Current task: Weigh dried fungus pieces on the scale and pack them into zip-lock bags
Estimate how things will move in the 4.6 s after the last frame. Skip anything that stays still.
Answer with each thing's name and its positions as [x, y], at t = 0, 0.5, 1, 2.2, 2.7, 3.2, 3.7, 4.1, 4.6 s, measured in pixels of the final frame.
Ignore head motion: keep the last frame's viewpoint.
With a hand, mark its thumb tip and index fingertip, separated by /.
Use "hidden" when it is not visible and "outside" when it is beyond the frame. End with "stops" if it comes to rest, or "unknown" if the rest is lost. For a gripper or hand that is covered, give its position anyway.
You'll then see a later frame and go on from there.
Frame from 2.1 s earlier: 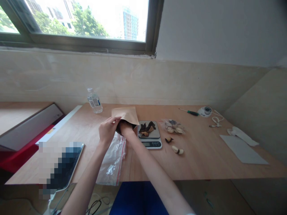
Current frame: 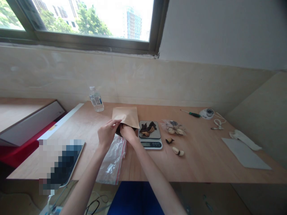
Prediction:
black and tan fungus piece: hidden hidden hidden [140, 129] [165, 135] [171, 142] [181, 132] [157, 129] [152, 129]
dark twisted fungus piece: [150, 130] [150, 130] [150, 130] [150, 130] [150, 130] [150, 128] [172, 156] hidden hidden
left hand: [119, 123]/[120, 121] [118, 122]/[119, 121] [117, 120]/[118, 119] [116, 119]/[117, 117] [112, 123]/[115, 121] [151, 131]/[150, 127] [169, 160]/[171, 160] [176, 161]/[181, 153] [160, 171]/[168, 169]
right hand: [121, 127]/[119, 124] [120, 127]/[118, 123] [125, 132]/[121, 124] [143, 133]/[143, 131] [167, 137]/[168, 136] [172, 145]/[173, 144] [180, 134]/[180, 133] [155, 128]/[154, 127] [167, 138]/[165, 133]

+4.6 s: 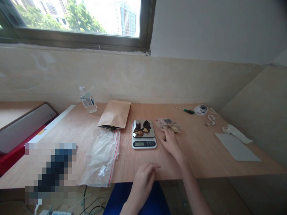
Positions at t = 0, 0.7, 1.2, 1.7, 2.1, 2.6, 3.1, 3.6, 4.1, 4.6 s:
empty clear zip-lock bag: [100, 164] [100, 164] [100, 164] [100, 164] [100, 164] [98, 164] [98, 163] [102, 164] [102, 163] [107, 162]
black and tan fungus piece: [146, 130] [146, 130] [146, 130] [146, 130] [146, 130] [143, 128] [163, 140] stops
small curled brown fungus piece: [164, 139] [149, 132] stops
left hand: [153, 171]/[161, 168] [110, 173]/[116, 170] [112, 167]/[107, 159] [115, 146]/[115, 141] [114, 165]/[112, 164] [114, 170]/[111, 171] [113, 168]/[111, 173] [117, 166]/[115, 169] [116, 166]/[115, 166] [120, 165]/[119, 164]
right hand: [161, 136]/[159, 131] [149, 136]/[149, 131] [154, 167]/[149, 166] [142, 176]/[136, 177] [147, 149]/[144, 147] [144, 128]/[145, 128] [166, 139]/[166, 140] [171, 148]/[170, 145] [173, 153]/[172, 147] [153, 135]/[151, 129]

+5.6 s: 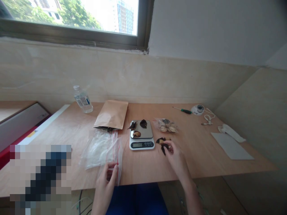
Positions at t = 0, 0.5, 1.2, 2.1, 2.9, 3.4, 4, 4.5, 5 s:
empty clear zip-lock bag: [108, 164] [108, 164] [110, 163] [113, 161] stops
black and tan fungus piece: [161, 140] [160, 141] hidden [147, 134] stops
dark twisted fungus piece: [164, 148] [137, 129] stops
dark fungus piece with tan stem: hidden hidden hidden hidden hidden hidden [108, 132] [119, 138] [126, 133]
left hand: [118, 167]/[117, 166] [118, 168]/[118, 167] [119, 167]/[119, 167] [125, 173]/[125, 163] [125, 168]/[124, 171] [106, 140]/[107, 138] [111, 133]/[106, 131] [120, 141]/[120, 134] [127, 136]/[126, 129]
right hand: [164, 146]/[162, 143] [160, 140]/[157, 136] [156, 132]/[156, 133] [155, 156]/[151, 155] [156, 159]/[152, 159] [155, 160]/[152, 159] [155, 160]/[152, 159] [146, 136]/[145, 131] [144, 125]/[142, 122]

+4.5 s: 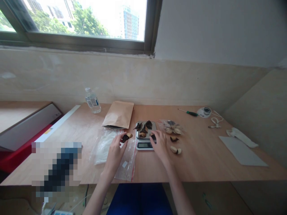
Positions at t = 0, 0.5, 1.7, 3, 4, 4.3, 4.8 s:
empty clear zip-lock bag: [123, 160] [123, 160] [123, 160] [118, 157] stops
cream fungus piece with dark band: [176, 150] [176, 150] [176, 150] [170, 140] [142, 125] stops
long pointed dark fungus piece: [138, 126] [138, 126] [185, 143] hidden [186, 142] stops
dark fungus piece with tan stem: [126, 137] [133, 132] [163, 166] [174, 162] stops
left hand: [127, 140]/[127, 134] [134, 136]/[132, 129] [161, 170]/[163, 161] [129, 162]/[132, 157] stops
right hand: [152, 137]/[151, 132] [150, 125]/[147, 123] [187, 140]/[188, 136] [170, 138]/[167, 134] [176, 149]/[172, 147] [174, 155]/[173, 151] [171, 156]/[171, 152]

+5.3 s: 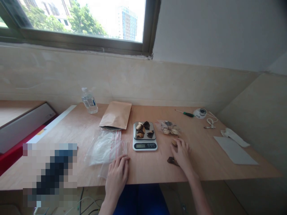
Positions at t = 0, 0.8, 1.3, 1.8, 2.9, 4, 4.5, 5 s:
empty clear zip-lock bag: [114, 161] [114, 161] [114, 161] [114, 161] [115, 161] [123, 161] [126, 159] [126, 159]
small curled brown fungus piece: [174, 143] [163, 132] [141, 123] [139, 128] stops
cream fungus piece with dark band: [139, 126] [138, 126] [127, 124] [166, 151] [169, 151] stops
left hand: [126, 163]/[129, 160] [139, 127]/[141, 123] [127, 128]/[129, 124] [163, 157]/[166, 151] [125, 161]/[124, 158] [105, 127]/[106, 121] [109, 118]/[110, 115] [113, 122]/[115, 119]
right hand: [173, 145]/[173, 140] [162, 133]/[162, 129] [137, 123]/[138, 122] [176, 156]/[173, 152] [149, 165]/[144, 160] [131, 151]/[127, 146] [115, 136]/[114, 129] [124, 128]/[122, 128]

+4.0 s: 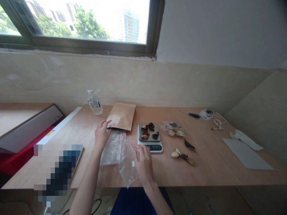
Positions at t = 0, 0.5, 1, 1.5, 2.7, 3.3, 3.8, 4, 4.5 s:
black and tan fungus piece: [155, 137] [155, 137] [155, 137] [155, 137] [155, 137] [158, 137] [163, 138] [165, 138] [170, 139]
small tan fungus piece: hidden hidden hidden hidden [142, 140] [178, 145] [156, 134] stops
left hand: [111, 128]/[111, 122] [114, 120]/[115, 117] [119, 123]/[120, 121] [118, 125]/[119, 122] [113, 128]/[115, 126] [157, 139]/[159, 135] [141, 154]/[148, 155] [131, 161]/[136, 161] [136, 164]/[140, 161]
right hand: [137, 152]/[133, 148] [120, 137]/[119, 130] [129, 129]/[127, 129] [126, 128]/[125, 127] [143, 141]/[142, 136] [178, 146]/[180, 141] [158, 134]/[159, 131] [169, 142]/[166, 140] [175, 155]/[171, 152]

